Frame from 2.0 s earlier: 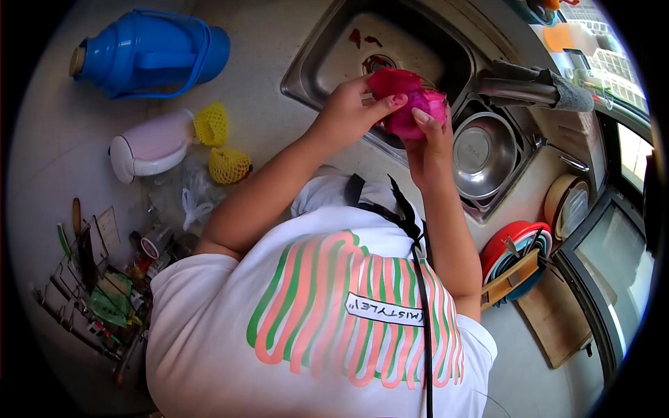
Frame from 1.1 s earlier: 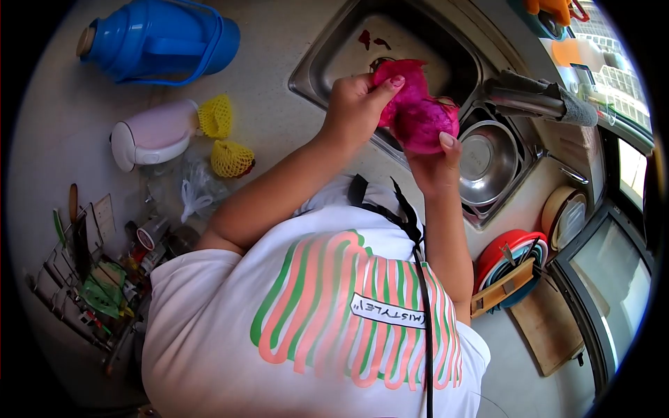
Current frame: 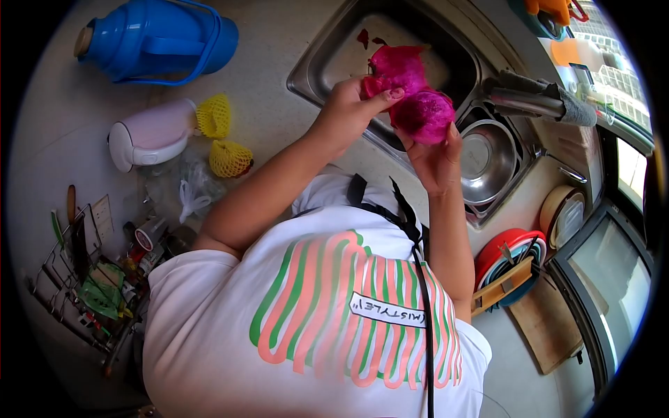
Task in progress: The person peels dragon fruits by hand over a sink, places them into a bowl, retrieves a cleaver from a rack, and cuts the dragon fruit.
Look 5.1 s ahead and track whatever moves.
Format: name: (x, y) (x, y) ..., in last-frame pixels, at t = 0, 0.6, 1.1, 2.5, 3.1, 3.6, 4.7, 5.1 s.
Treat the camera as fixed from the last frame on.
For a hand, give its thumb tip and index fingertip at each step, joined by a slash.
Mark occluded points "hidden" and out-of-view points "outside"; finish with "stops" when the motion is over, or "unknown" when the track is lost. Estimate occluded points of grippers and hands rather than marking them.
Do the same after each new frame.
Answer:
magenta peeled dragon fruit: (424, 116) (414, 119) (416, 122) (433, 126) (440, 149) (421, 142) (451, 157) (460, 167)
large pink dragon fruit peel: (397, 71) (394, 81) (383, 89) (389, 88) (371, 93) (378, 90) (345, 69) (329, 55)
left hand: (399, 92)/(400, 91) (394, 101)/(395, 97) (364, 81)/(381, 83) (352, 63)/(390, 63) (338, 70)/(370, 68) (342, 84)/(373, 69) (289, 48)/(337, 27) (283, 15)/(318, 11)
right hand: (456, 121)/(425, 94) (398, 124)/(415, 94) (418, 124)/(424, 84) (465, 112)/(413, 91) (468, 127)/(416, 109) (456, 116)/(394, 106) (480, 139)/(424, 89) (478, 134)/(433, 99)

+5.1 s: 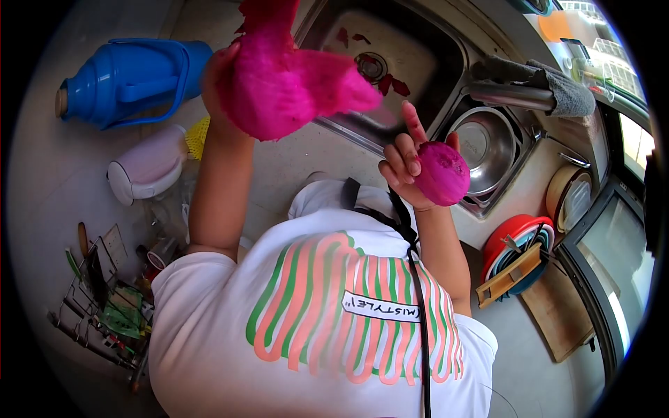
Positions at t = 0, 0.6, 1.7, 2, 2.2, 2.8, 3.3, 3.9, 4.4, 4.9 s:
magenta peeled dragon fruit: (441, 173) (441, 167) (426, 157) (425, 155) (424, 153) (422, 152) stops
large pink dragon fruit peel: (282, 82) (338, 89) stops
left hand: (230, 50)/(262, 38) (401, 140)/(410, 116) (385, 157)/(382, 145) (376, 173)/(378, 165) (385, 152)/(385, 135) (384, 168)/(383, 157) (384, 186)/(383, 176) (395, 160)/(399, 147) (395, 158)/(401, 143) (389, 159)/(397, 147)
right hand: (460, 135)/(406, 104) (452, 131)/(414, 110) (428, 122)/(393, 113) (425, 119)/(393, 113) (430, 120)/(398, 113) (428, 122)/(396, 114) (426, 121)/(392, 113) (428, 122)/(396, 114) (423, 118)/(398, 120) (422, 122)/(393, 116)

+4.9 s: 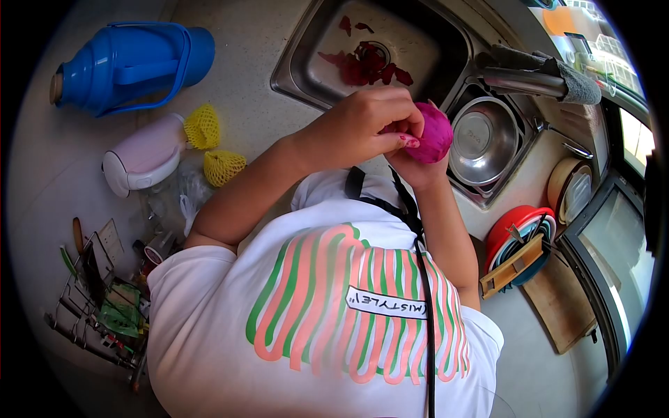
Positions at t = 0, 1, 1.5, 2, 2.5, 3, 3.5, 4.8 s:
magenta peeled dragon fruit: (430, 134) (431, 135) (429, 136) (430, 134) (428, 134) (429, 131) (432, 127) (272, 233)
left hand: (403, 141)/(412, 129) (403, 140)/(408, 122) (404, 141)/(407, 125) (394, 137)/(399, 125) (394, 130)/(396, 113) (395, 116)/(394, 107) (362, 80)/(362, 71) (252, 290)/(251, 287)
right hand: (432, 107)/(404, 100) (431, 108)/(402, 98) (435, 108)/(400, 99) (425, 110)/(397, 98) (433, 109)/(404, 99) (433, 108)/(409, 98) (439, 102)/(412, 97) (254, 227)/(259, 222)

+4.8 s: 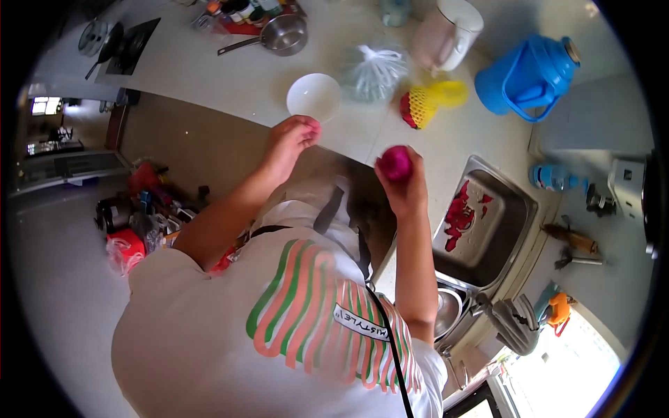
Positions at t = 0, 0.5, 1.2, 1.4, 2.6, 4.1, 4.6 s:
magenta peeled dragon fruit: (395, 163) (316, 96) (315, 101) (315, 101) (315, 101) hidden hidden
red dragon fruit with green scales: (412, 110) (412, 110) (412, 110) (413, 108) (418, 114) (490, 280) (482, 281)
yellow foam fruit net: (421, 106) (421, 106) (421, 106) (426, 101) (464, 99) stops
left hand: (306, 126)/(312, 125) (220, 109)/(227, 105) (269, 63)/(275, 63) (298, 66)/(302, 67) (410, 128)/(434, 113) (519, 267)/(518, 264) (502, 277)/(508, 273)
right hand: (413, 150)/(400, 148) (301, 98)/(329, 81) (428, 110)/(442, 112) (415, 111)/(433, 106) (458, 146)/(459, 140) (493, 276)/(509, 286) (481, 274)/(505, 289)

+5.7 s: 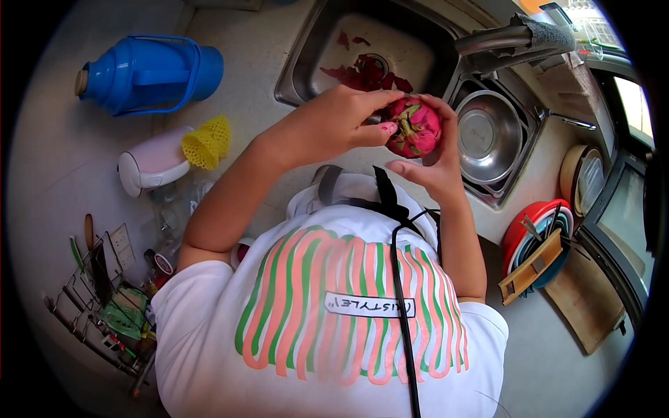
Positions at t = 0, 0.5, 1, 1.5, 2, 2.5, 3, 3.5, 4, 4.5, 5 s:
red dragon fruit with green scales: (412, 127) (417, 126) (417, 129) (407, 128) (408, 126) (397, 132) (401, 127) (422, 115) (406, 108) (403, 111) (398, 116)
left hand: (387, 127)/(402, 91) (398, 140)/(408, 94) (401, 137)/(408, 98) (388, 126)/(397, 102) (398, 130)/(396, 101) (378, 139)/(383, 107) (385, 126)/(391, 97) (368, 103)/(393, 93) (398, 112)/(396, 88) (383, 114)/(392, 89) (376, 115)/(382, 94)
right hand: (394, 158)/(424, 98) (423, 118)/(421, 99) (425, 119)/(425, 102) (420, 116)/(414, 102) (424, 114)/(416, 98) (399, 119)/(396, 108) (406, 113)/(403, 102) (447, 98)/(431, 85) (423, 95)/(414, 81) (406, 100)/(407, 87) (400, 103)/(401, 92)

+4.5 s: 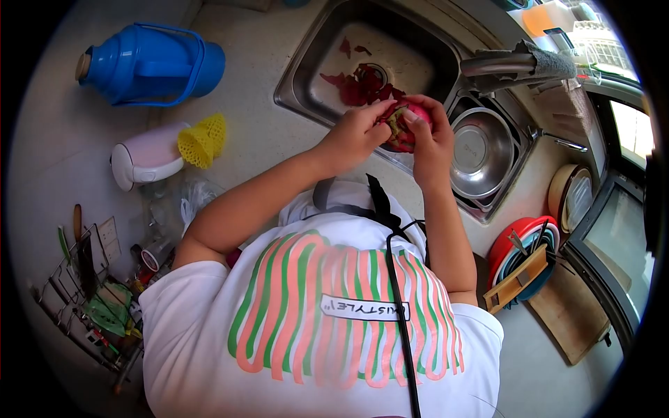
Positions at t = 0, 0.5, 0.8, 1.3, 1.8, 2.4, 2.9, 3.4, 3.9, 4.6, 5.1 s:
red dragon fruit with green scales: (403, 125) (398, 130) (396, 129) (406, 125) (406, 130) (402, 132) (405, 133) (409, 138) (406, 137) (403, 137) (402, 144)
left hand: (385, 127)/(394, 103) (378, 127)/(384, 107) (375, 125)/(381, 105) (376, 115)/(372, 116) (385, 132)/(371, 136) (386, 113)/(375, 139) (382, 108)/(367, 139) (375, 90)/(360, 92) (390, 128)/(397, 110) (386, 123)/(386, 116) (390, 126)/(391, 136)
right hand: (408, 115)/(410, 102) (402, 118)/(403, 106) (403, 116)/(401, 104) (426, 113)/(416, 98) (413, 117)/(411, 104) (421, 115)/(406, 100) (425, 118)/(408, 100) (436, 124)/(413, 110) (423, 125)/(410, 111) (418, 125)/(406, 111) (426, 128)/(403, 115)

